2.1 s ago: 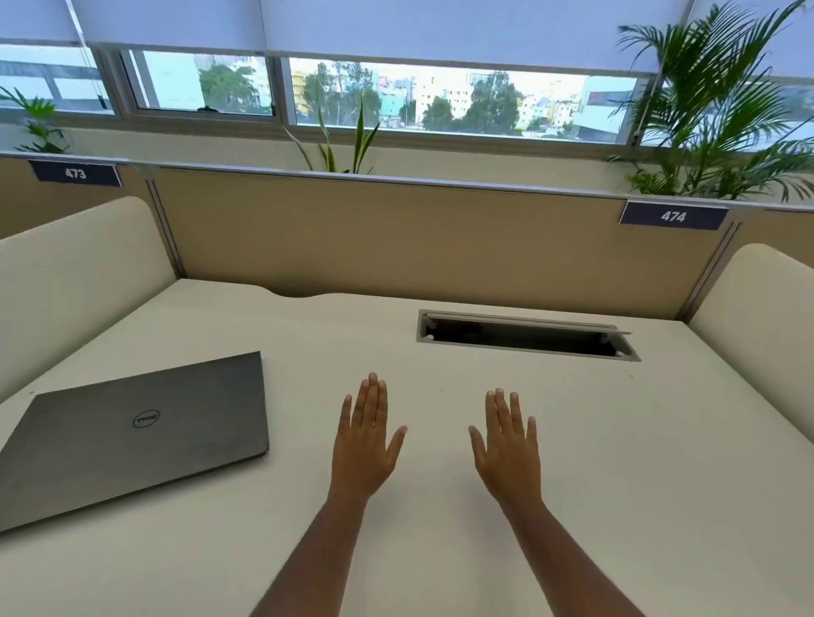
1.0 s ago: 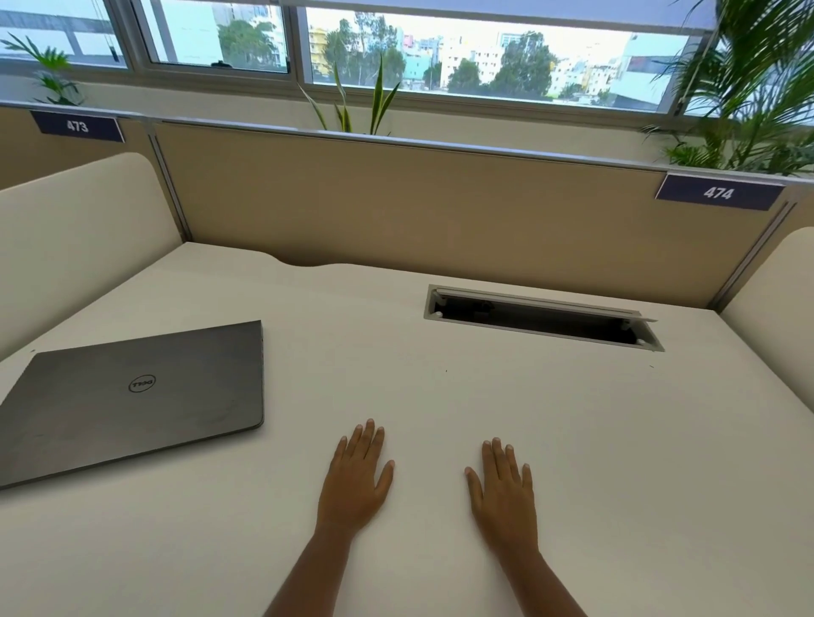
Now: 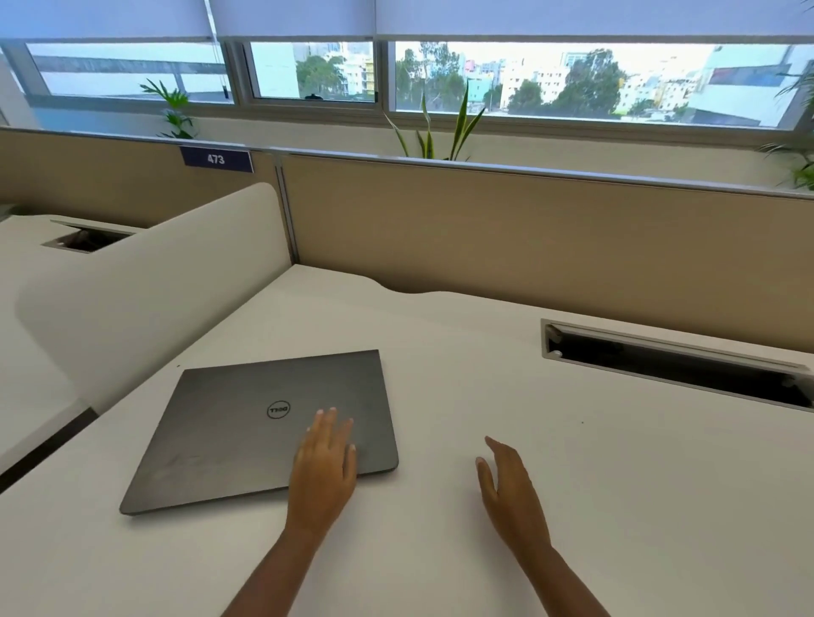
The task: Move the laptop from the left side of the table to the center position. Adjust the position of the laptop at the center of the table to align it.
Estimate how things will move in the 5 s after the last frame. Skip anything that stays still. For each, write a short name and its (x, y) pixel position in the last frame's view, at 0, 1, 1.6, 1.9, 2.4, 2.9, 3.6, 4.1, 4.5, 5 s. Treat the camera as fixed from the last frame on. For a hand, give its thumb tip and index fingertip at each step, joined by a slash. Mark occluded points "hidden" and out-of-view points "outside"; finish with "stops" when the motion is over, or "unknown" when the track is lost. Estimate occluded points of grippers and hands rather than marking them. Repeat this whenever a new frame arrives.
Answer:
closed gray Dell laptop: (276, 420) (267, 416) (277, 420) (307, 432) (470, 436) (623, 466) (653, 451) stops
left hand: (353, 446)/(348, 444) (188, 423)/(159, 429) (159, 418)/(165, 443) (190, 432)/(200, 455) (346, 411)/(347, 434) (470, 426)/(483, 451) (511, 415)/(526, 440) (513, 417)/(530, 438) (517, 417)/(507, 424) (522, 424)/(506, 425)
right hand: (481, 460)/(485, 436) (378, 404)/(388, 420) (368, 393)/(388, 417) (405, 408)/(423, 437) (574, 428)/(596, 472) (732, 463)/(771, 516) (752, 455)/(811, 501) (742, 458)/(801, 501) (741, 456)/(799, 494) (745, 464)/(804, 493)

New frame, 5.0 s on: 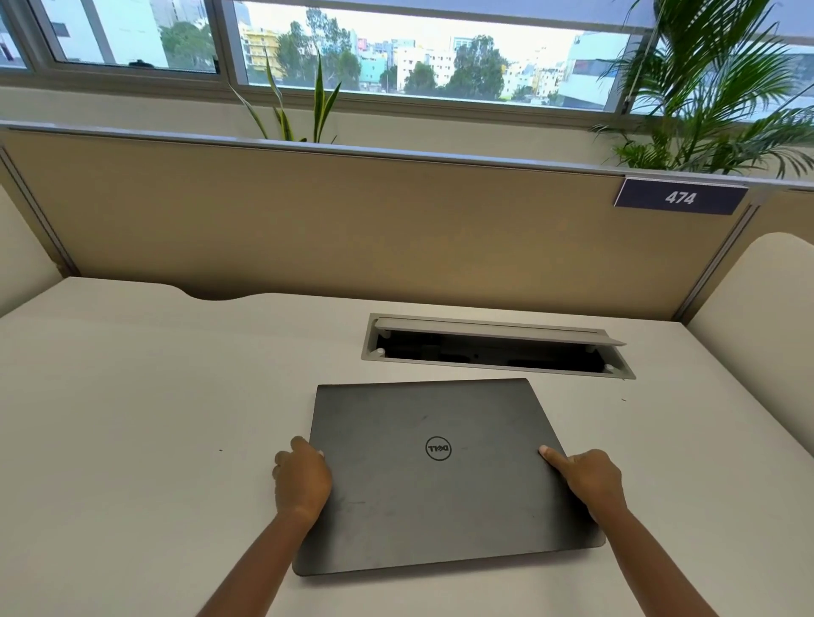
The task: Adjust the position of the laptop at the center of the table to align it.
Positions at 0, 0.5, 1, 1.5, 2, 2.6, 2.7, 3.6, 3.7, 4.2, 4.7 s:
closed gray Dell laptop: (439, 463) (439, 463) (440, 464) (439, 469) (435, 467) (436, 469) (435, 467) (429, 468) (428, 466) (418, 474) (423, 474)
left hand: (313, 453)/(301, 455) (337, 481)/(308, 457) (345, 502)/(307, 476) (381, 595)/(327, 479) (368, 558)/(320, 479) (338, 577)/(306, 529) (335, 577)/(302, 526) (314, 460)/(304, 475) (314, 459)/(292, 469) (298, 463)/(299, 478) (301, 468)/(290, 476)
right hand: (541, 449)/(580, 476) (542, 467)/(566, 445) (573, 502)/(588, 486) (584, 522)/(577, 523) (603, 535)/(586, 530) (562, 512)/(580, 541) (559, 519)/(585, 536) (541, 477)/(560, 496) (538, 481)/(564, 497) (541, 497)/(558, 529) (544, 492)/(548, 512)

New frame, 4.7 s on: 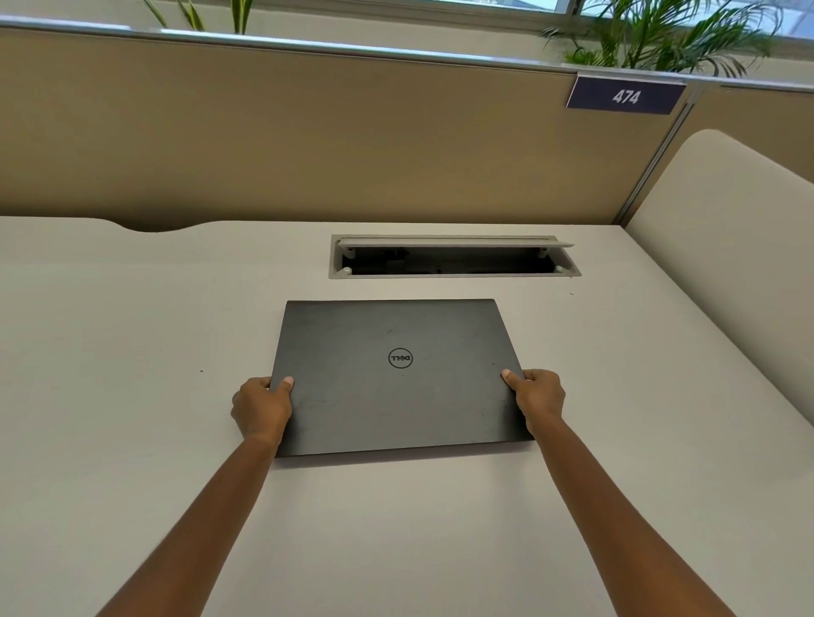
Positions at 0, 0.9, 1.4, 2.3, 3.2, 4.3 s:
left hand: (286, 376)/(276, 385) (260, 401)/(269, 416) (271, 404)/(267, 408) (267, 400)/(266, 402) (315, 377)/(295, 351) (388, 395)/(361, 359)
right hand: (506, 371)/(509, 387) (530, 395)/(524, 414) (523, 400)/(524, 394) (522, 399)/(525, 392) (528, 375)/(522, 368) (414, 398)/(429, 364)

